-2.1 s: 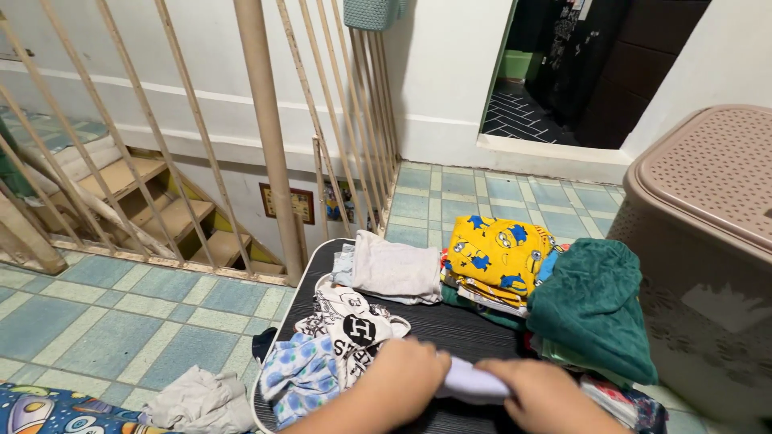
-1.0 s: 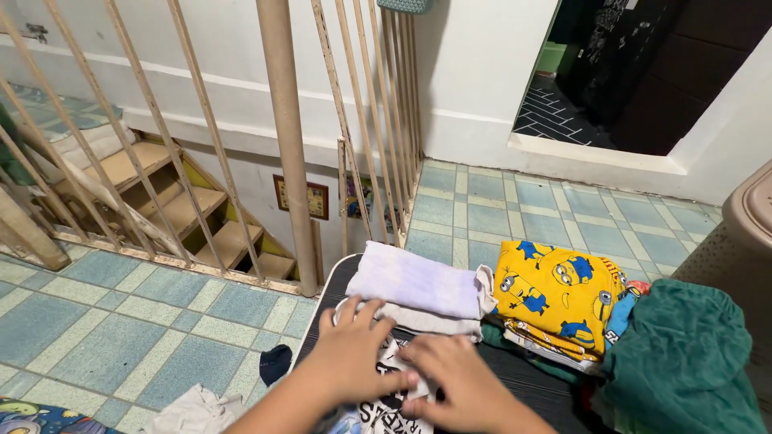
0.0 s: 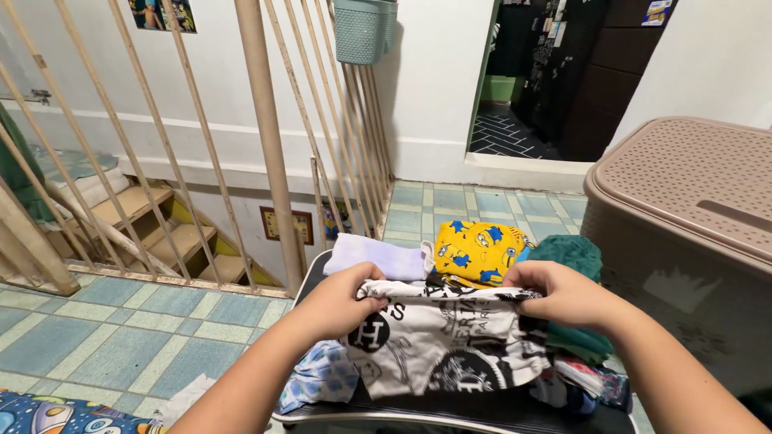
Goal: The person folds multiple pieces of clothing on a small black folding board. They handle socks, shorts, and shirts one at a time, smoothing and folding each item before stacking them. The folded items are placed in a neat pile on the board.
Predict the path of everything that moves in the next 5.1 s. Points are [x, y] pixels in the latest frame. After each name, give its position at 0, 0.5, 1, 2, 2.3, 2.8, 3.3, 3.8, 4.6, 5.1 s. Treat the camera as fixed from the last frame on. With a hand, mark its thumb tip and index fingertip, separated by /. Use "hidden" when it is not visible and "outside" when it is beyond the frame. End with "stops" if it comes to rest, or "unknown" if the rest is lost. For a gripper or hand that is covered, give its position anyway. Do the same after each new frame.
white shorts with black lettering: [444, 341] [477, 380] [446, 364] [421, 283] [435, 329] [468, 365] stops
safari animal print shorts: [334, 314] [334, 314] [334, 314] [334, 314] [334, 314] [360, 324] [427, 314] [448, 328] [444, 305] [433, 313]
left hand: [384, 299]/[381, 287] [426, 370]/[400, 357] [407, 352]/[407, 370] [399, 342]/[402, 358] [408, 355]/[403, 361] [349, 320]/[324, 313] [417, 317]/[419, 296] [385, 313]/[382, 307] [370, 272]/[369, 265] [358, 256]/[360, 254]
right hand: [516, 309]/[500, 293] [490, 323]/[494, 296] [428, 395]/[411, 369] [471, 321]/[452, 304] [464, 405]/[451, 365] [428, 409]/[426, 368] [435, 325]/[446, 287] [510, 293]/[502, 286] [522, 300]/[520, 292] [523, 304]/[523, 303]

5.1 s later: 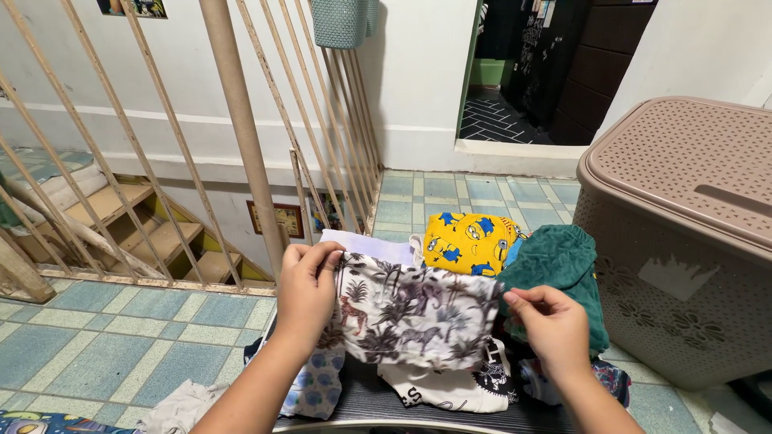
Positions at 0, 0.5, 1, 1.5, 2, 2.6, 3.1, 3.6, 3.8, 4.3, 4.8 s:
safari animal print shorts: [416, 313] [405, 331] [407, 344] [432, 331] [442, 351] [451, 316] [471, 331] [462, 341] [466, 356] [449, 356] [449, 356]
blue dotted pants: [309, 381] [309, 381] [309, 381] [309, 381] [309, 381] [309, 381] [309, 381] [309, 381] [309, 381] [292, 371] [350, 360]
left hand: [338, 254]/[340, 252] [395, 272]/[401, 267] [396, 274]/[402, 270] [379, 276]/[379, 271] [378, 287]/[367, 284] [359, 286]/[359, 275] [437, 259]/[435, 234] [445, 265]/[466, 275] [447, 325]/[440, 314] [356, 353]/[335, 324] [364, 334]/[357, 323]
right hand: [512, 296]/[513, 295] [452, 323]/[450, 322] [459, 322]/[444, 340] [515, 321]/[519, 321] [532, 341]/[529, 309] [553, 319]/[565, 299] [542, 298]/[573, 273] [480, 294]/[470, 284] [460, 305]/[468, 298] [413, 407]/[412, 354] [407, 394]/[415, 335]

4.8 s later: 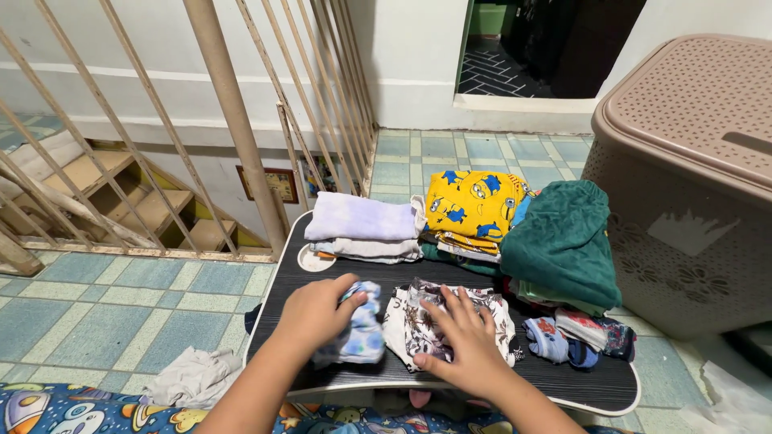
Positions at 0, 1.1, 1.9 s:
blue dotted pants: [352, 328] [435, 366] [509, 314]
left hand: [366, 300]/[357, 288] [452, 295]/[453, 254] [446, 343]/[465, 311]
right hand: [412, 358]/[419, 299] [466, 279]/[453, 250] [556, 205]/[534, 192]

